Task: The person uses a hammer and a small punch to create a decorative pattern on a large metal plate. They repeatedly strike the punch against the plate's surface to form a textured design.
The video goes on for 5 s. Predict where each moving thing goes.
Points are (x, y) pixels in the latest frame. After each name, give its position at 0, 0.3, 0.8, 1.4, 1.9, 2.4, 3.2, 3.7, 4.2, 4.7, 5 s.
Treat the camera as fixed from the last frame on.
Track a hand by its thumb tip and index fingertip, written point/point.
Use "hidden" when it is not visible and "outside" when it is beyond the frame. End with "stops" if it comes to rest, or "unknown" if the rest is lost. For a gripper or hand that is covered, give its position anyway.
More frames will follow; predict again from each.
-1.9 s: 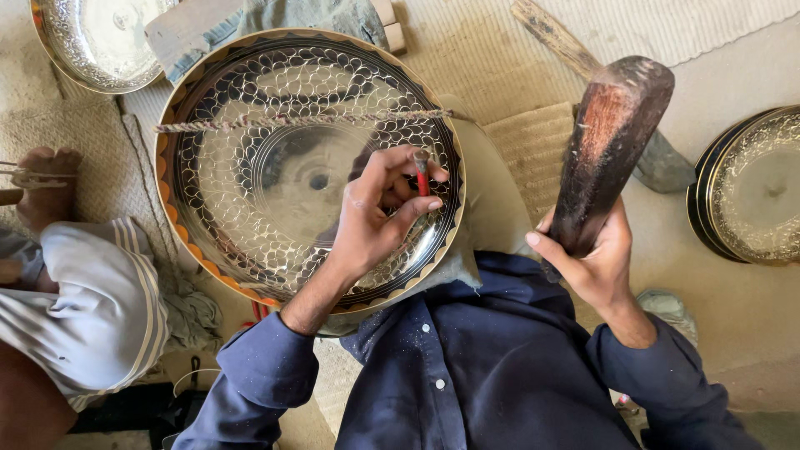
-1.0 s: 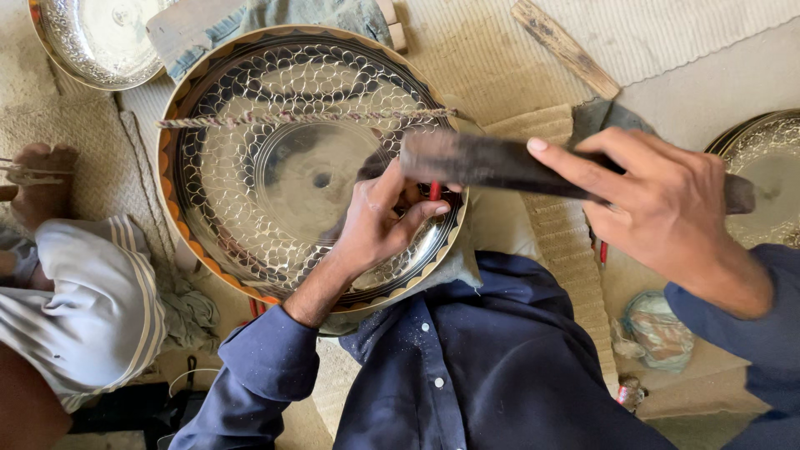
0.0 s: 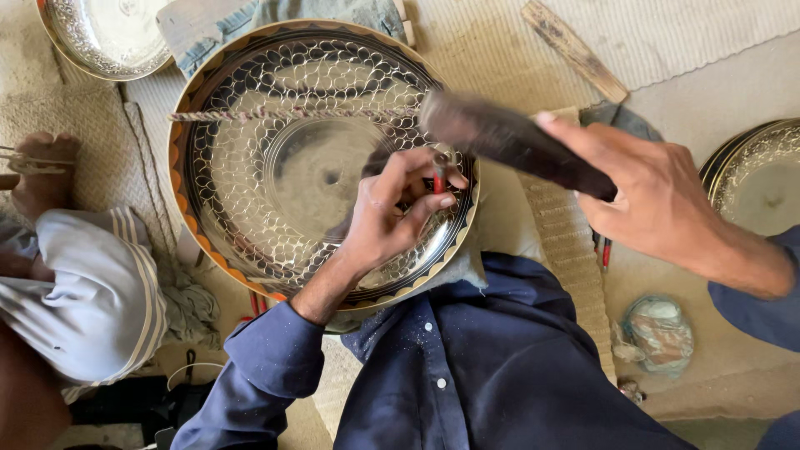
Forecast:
left hand: (448, 202)/(441, 163) (448, 200)/(438, 156) (449, 198)/(439, 153) (448, 199)/(436, 160) (447, 201)/(439, 164) (442, 199)/(440, 162) (446, 194)/(435, 158) (445, 194)/(434, 161) (434, 191)/(416, 157) (434, 191)/(420, 167) (435, 191)/(419, 160)
right hand: (589, 180)/(547, 116) (617, 143)/(649, 70) (586, 166)/(560, 86) (596, 163)/(561, 85) (602, 163)/(568, 90) (618, 162)/(568, 94) (608, 141)/(646, 75) (575, 157)/(534, 86) (598, 140)/(572, 75) (547, 149)/(499, 99) (557, 148)/(503, 99)

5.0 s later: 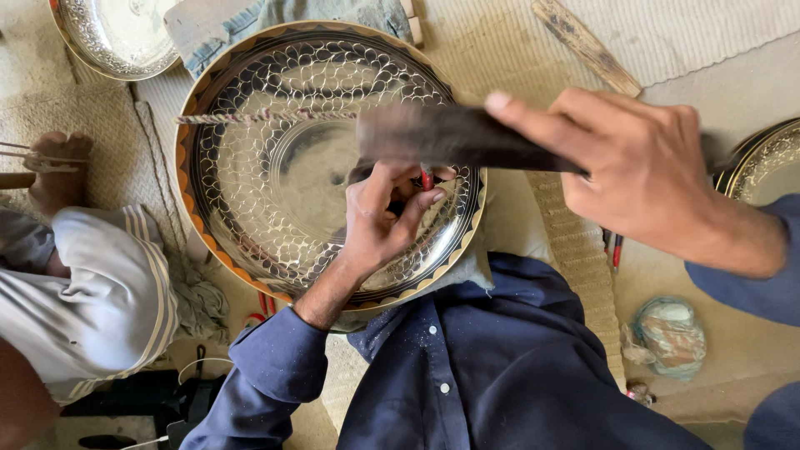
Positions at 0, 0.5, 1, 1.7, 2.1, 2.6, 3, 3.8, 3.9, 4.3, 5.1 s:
dark wooden mallet: (519, 140) (511, 108) hidden hidden (541, 235) (427, 446) (427, 446) (427, 446) (427, 446) (427, 446) (560, 268)
small red metal punch: (428, 177) (429, 175) (429, 180) (431, 182) (180, 271) (163, 302) (162, 182) (149, 180) (145, 179) (139, 177) (324, 278)
large patterned metal plate: (331, 167) (331, 167) (331, 167) (331, 167) (331, 167) (331, 167) (323, 226) (302, 224) (299, 226) (279, 233) (282, 248)
twisted rope: (328, 115) (328, 115) (328, 115) (328, 115) (328, 115) (328, 115) (320, 167) (292, 157) (291, 156) (273, 158) (259, 215)
left hand: (437, 190)/(421, 158) (437, 191)/(424, 156) (435, 192)/(427, 154) (434, 192)/(432, 153) (201, 255)/(142, 256) (163, 277)/(146, 266) (182, 170)/(176, 145) (167, 164)/(156, 145) (163, 164)/(151, 145) (158, 159)/(143, 140) (320, 287)/(321, 268)
right hand: (561, 146)/(507, 97) (571, 157)/(532, 87) (604, 169)/(560, 95) (619, 172)/(569, 114) (574, 218)/(565, 187) (559, 235)/(559, 222) (456, 205)/(481, 216) (463, 257)/(472, 268) (474, 219)/(488, 229) (447, 197)/(472, 212) (591, 270)/(573, 239)

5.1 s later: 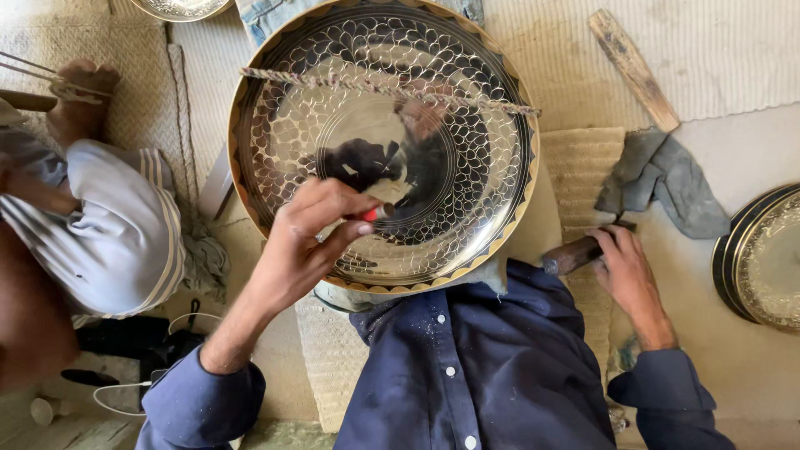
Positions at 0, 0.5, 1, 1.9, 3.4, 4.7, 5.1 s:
dark wooden mallet: (585, 249) (640, 271) (572, 226) (462, 249) (477, 243) (483, 264) (532, 244)
small red metal punch: (370, 214) (383, 227) (384, 242) (392, 243) (398, 244) (415, 249) (418, 246)
left hand: (364, 223)/(370, 203) (388, 250)/(389, 212) (382, 266)/(393, 216) (386, 269)/(401, 223) (392, 266)/(402, 226) (401, 267)/(429, 233) (406, 268)/(431, 229)
right hand: (603, 263)/(591, 230) (590, 263)/(612, 227) (555, 286)/(564, 239) (493, 309)/(511, 238) (509, 314)/(526, 242) (510, 322)/(535, 252) (506, 304)/(527, 241)

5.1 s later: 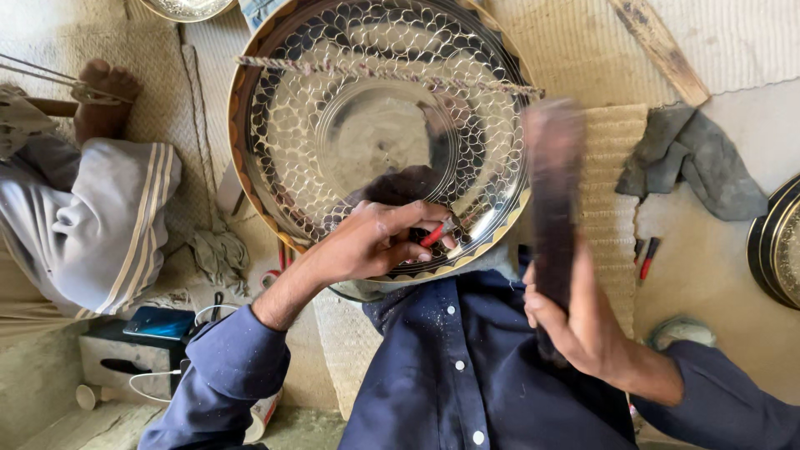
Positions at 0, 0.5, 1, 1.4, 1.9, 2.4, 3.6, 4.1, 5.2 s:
dark wooden mallet: (552, 231) (529, 227) (480, 231) (572, 223) (533, 227) (492, 234) (617, 245) (624, 183) (541, 195)
small red metal punch: (435, 235) (434, 238) (432, 241) (430, 237) (432, 238) (428, 243) (398, 205) (409, 214) (418, 222)
left hand: (423, 257)/(448, 218) (415, 255)/(447, 221) (418, 257)/(445, 222) (417, 256)/(445, 220) (417, 256)/(445, 224) (419, 259)/(444, 222) (406, 228)/(404, 183) (411, 240)/(412, 192) (417, 242)/(425, 201)
right hand: (527, 295)/(550, 230) (530, 295)/(549, 231) (531, 303)/(550, 236) (534, 295)/(556, 222) (541, 299)/(564, 234) (539, 299)/(554, 231) (540, 283)/(566, 246) (553, 255)/(593, 220) (559, 253)/(547, 190)

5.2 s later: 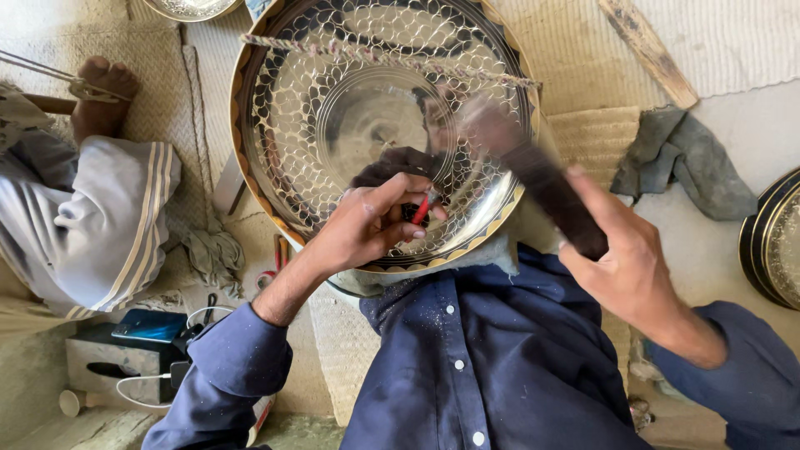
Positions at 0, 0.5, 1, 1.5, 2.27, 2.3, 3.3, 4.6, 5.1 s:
dark wooden mallet: (548, 185) (575, 163) (545, 187) (525, 203) (527, 187) (563, 170) (580, 157) (521, 210) (541, 188)
small red metal punch: (424, 209) (426, 209) (425, 203) (431, 210) (432, 210) (431, 211) (432, 211) (433, 215) (412, 183)
left hand: (422, 229)/(432, 187) (425, 231)/(433, 188) (426, 228)/(431, 185) (428, 230)/(429, 197) (428, 230)/(439, 187) (428, 231)/(438, 189) (430, 232)/(440, 188) (429, 228)/(444, 190) (421, 208)/(423, 169)
right hand: (562, 244)/(555, 179) (565, 249)/(571, 167) (553, 244)/(577, 182) (556, 247)/(578, 180) (554, 241)/(561, 170) (556, 237)/(567, 167) (549, 234)/(559, 159) (554, 234)/(544, 168) (550, 225)/(576, 177)

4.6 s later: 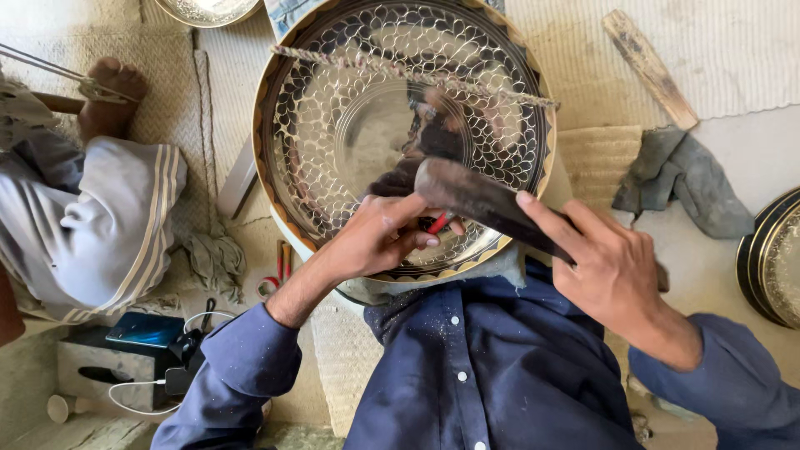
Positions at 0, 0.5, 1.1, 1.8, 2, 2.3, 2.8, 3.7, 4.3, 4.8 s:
dark wooden mallet: (525, 220) (544, 198) (688, 224) (518, 196) (519, 197) (528, 167) (541, 163) (529, 196) (664, 169) (535, 162)
small red metal punch: (439, 222) (419, 190) (438, 206) (438, 205) (439, 205) (441, 202) (443, 202) (441, 205) (441, 199) (443, 196)
left hand: (434, 235)/(450, 198) (427, 215)/(430, 177) (437, 227)/(445, 185) (435, 221)/(445, 181) (437, 220)/(448, 181) stops
right hand: (557, 244)/(549, 179) (552, 235)/(578, 189) (586, 238)/(704, 199) (558, 226)/(538, 164) (554, 219)/(547, 153) (558, 214)/(557, 148) (563, 216)/(572, 143) (564, 217)/(568, 158) (573, 220)/(595, 173) (555, 213)/(572, 146)

